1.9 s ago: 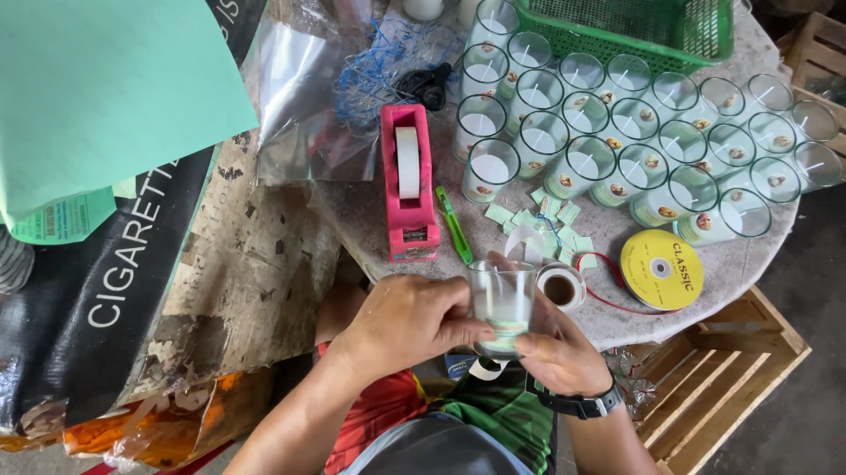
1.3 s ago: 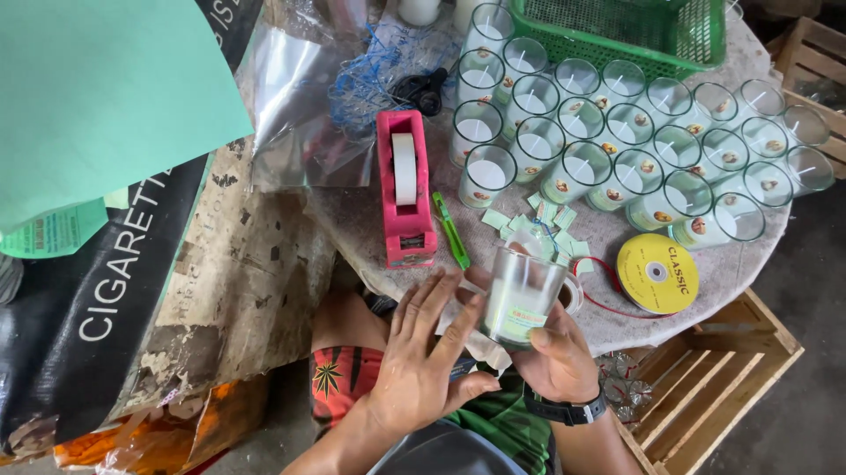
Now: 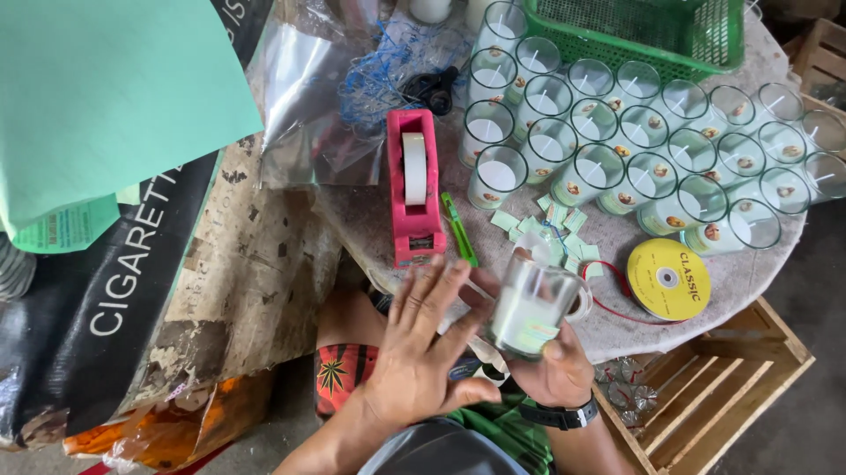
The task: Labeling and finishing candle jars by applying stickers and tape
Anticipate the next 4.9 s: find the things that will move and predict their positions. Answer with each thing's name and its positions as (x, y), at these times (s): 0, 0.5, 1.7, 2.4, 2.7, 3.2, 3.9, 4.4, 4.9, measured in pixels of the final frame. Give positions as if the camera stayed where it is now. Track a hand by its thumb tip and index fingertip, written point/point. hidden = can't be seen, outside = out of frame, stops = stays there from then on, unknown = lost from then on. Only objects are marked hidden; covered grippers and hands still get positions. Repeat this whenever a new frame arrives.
glass candle jar: (531, 307) (477, 288) (486, 308) (498, 332) (493, 329) (484, 335) (503, 346) (508, 290) (508, 278)
white sticker roll: (579, 300) (579, 300) (579, 300) (579, 300) (579, 300) (579, 300) (579, 300) (577, 290) (590, 314)
left hand: (499, 403)/(487, 309) (415, 224)/(404, 228) (427, 310)/(427, 306) (519, 334)/(506, 332) (490, 338)/(502, 296) (493, 302)/(481, 280) (497, 392)/(533, 321) (499, 319)/(539, 269) (579, 325)/(583, 304)
right hand: (545, 349)/(516, 272) (482, 316)/(477, 256) (501, 337)/(481, 276) (520, 333)/(498, 287) (494, 361)/(483, 288) (491, 375)/(481, 293) (584, 312)/(557, 300) (572, 316)/(571, 308) (584, 347)/(572, 302)

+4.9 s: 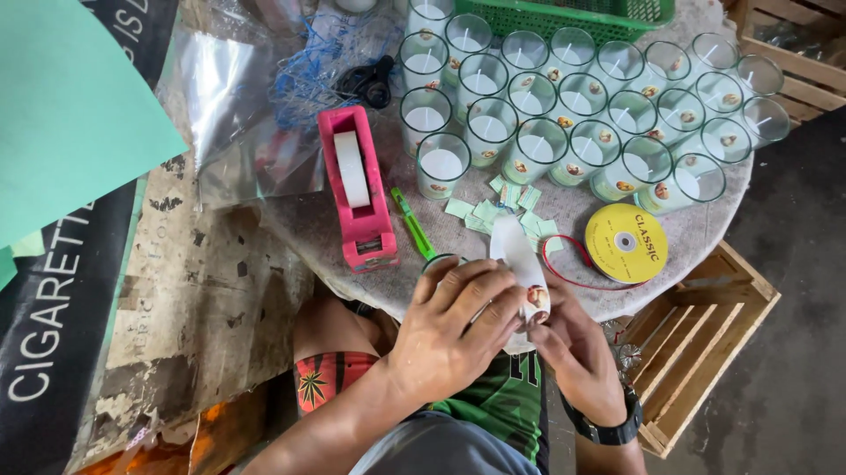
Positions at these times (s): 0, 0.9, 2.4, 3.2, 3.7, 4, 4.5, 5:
glass candle jar: (443, 272) (443, 272) (443, 272) (485, 324) (464, 316) (460, 314) (471, 313) (472, 323)
white sticker roll: (531, 298) (541, 294) (519, 274) stops
small oval picture sticker: (537, 298) hidden (468, 324) (444, 322) (458, 325) (455, 321) (473, 317) hidden
left hand: (520, 311)/(522, 290) (520, 316)/(513, 318) (452, 325)/(450, 331) (435, 320)/(425, 299) (449, 326)/(448, 278) (453, 320)/(446, 278) (444, 314)/(426, 271) (475, 344)/(448, 270)
right hand: (534, 330)/(522, 285) (530, 317)/(544, 315) (492, 332)/(480, 327) (512, 329)/(481, 280) (466, 321)/(452, 298) (484, 314)/(477, 265) (480, 322)/(491, 261) (488, 349)/(496, 271)

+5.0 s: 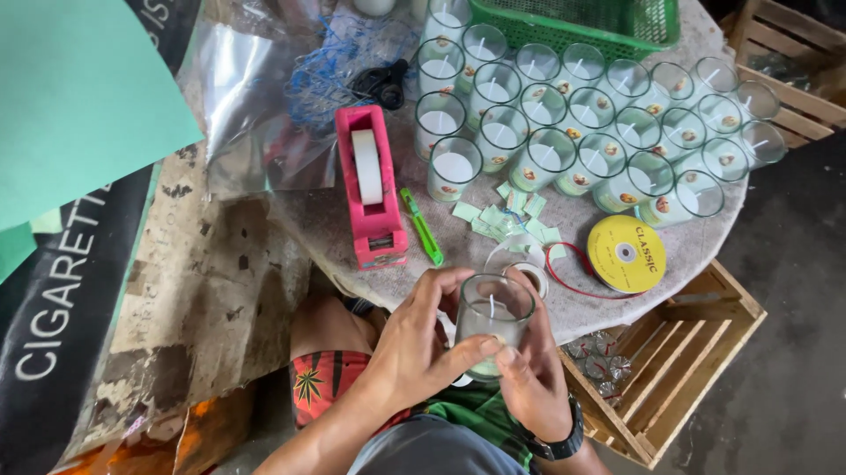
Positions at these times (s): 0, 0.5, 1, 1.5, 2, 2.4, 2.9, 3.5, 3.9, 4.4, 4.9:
glass candle jar: (492, 323) (606, 317) (617, 358) (617, 367) (600, 348) (595, 306) (579, 275) stops
white sticker roll: (527, 280) (527, 280) (527, 280) (527, 280) (527, 280) (527, 280) (499, 272) (494, 316) (497, 303) (495, 290) (485, 252)
left hand: (493, 344)/(465, 272) (485, 311)/(486, 309) (408, 347)/(407, 355) (410, 354)/(409, 359) (394, 338)/(395, 339) (486, 299)/(489, 292) (501, 284)/(497, 279) (489, 332)/(494, 298) (493, 304)/(492, 291) (482, 300)/(476, 296) (442, 291)/(448, 279)
right hand: (505, 350)/(511, 275) (637, 332)/(600, 262) (653, 381)/(616, 307) (656, 396)/(626, 319) (651, 388)/(624, 302) (581, 323)/(635, 285) (555, 291)/(614, 260) (500, 335)/(507, 323) (513, 322)/(501, 307) (495, 310)/(497, 301) (480, 275)/(489, 246)

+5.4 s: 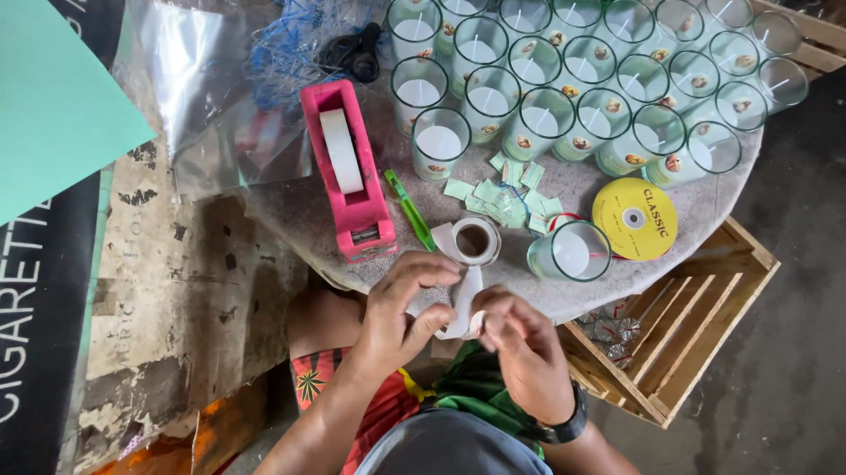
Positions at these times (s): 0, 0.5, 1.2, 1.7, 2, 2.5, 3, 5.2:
glass candle jar: (570, 253) (570, 253) (560, 281) (549, 283) (549, 283) (561, 288) (643, 331) hidden
small oval picture sticker: (476, 322) (463, 303) (572, 294) (555, 286) (549, 285) hidden hidden hidden
left hand: (452, 309)/(455, 279) (449, 306)/(446, 308) (557, 287)/(552, 293) (543, 279)/(539, 285) (536, 280)/(531, 284) (551, 292)/(514, 288) (545, 302)/(515, 313) unknown
right hand: (494, 320)/(484, 333) (621, 310)/(658, 281) (608, 283)/(580, 242) (595, 284)/(560, 238) (581, 291)/(567, 238) (574, 303)/(572, 237) (662, 347)/(629, 269) outside

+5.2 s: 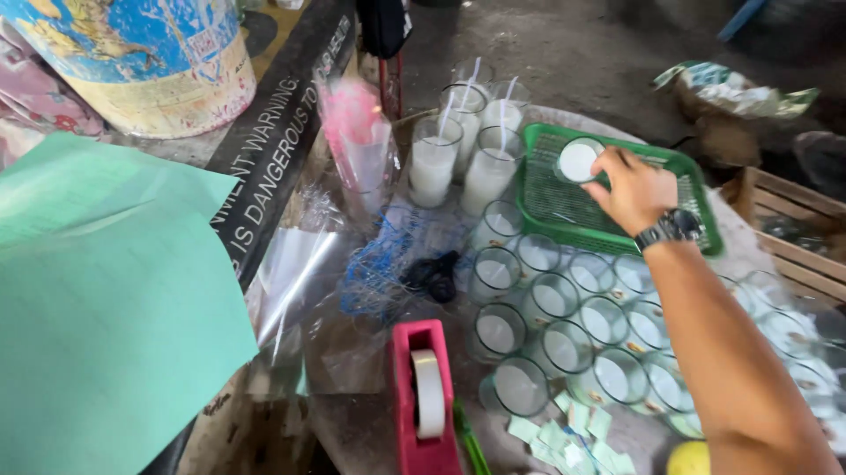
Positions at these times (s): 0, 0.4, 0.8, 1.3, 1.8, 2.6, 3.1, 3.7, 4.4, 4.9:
glass candle jar: (580, 162) (668, 417) outside outside outside outside outside outside outside outside
right hand: (590, 189)/(600, 173) (711, 448)/(750, 466) outside (612, 467)/(623, 451) outside outside outside outside outside outside

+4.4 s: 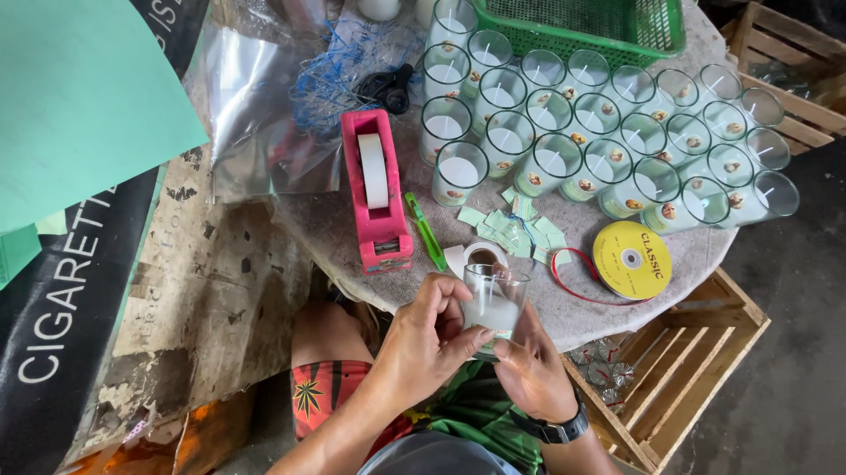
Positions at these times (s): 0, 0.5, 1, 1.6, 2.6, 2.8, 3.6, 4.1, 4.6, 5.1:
glass candle jar: (490, 309) (480, 312) (480, 309) (442, 276) (452, 295) (466, 299) (491, 304) (484, 298) (436, 287) (433, 287)
small green paper label: (490, 339) (480, 341) (477, 348) (430, 297) (446, 322) (463, 331) (499, 330) (476, 323) (426, 306) (424, 304)
left hand: (487, 333)/(463, 299) (417, 304)/(399, 284) (475, 334)/(445, 310) (384, 235)/(381, 230) (403, 339)/(397, 348) (449, 347)/(435, 343) (474, 390)/(447, 294) (504, 430)/(484, 327) (381, 240)/(366, 235) (384, 272)/(382, 269)
right hand: (495, 344)/(499, 275) (487, 346)/(487, 267) (485, 343)/(487, 268) (443, 303)/(442, 245) (454, 326)/(455, 251) (464, 334)/(463, 273) (513, 333)/(484, 272) (491, 333)/(494, 263) (436, 311)/(446, 257) (433, 308)/(448, 251)

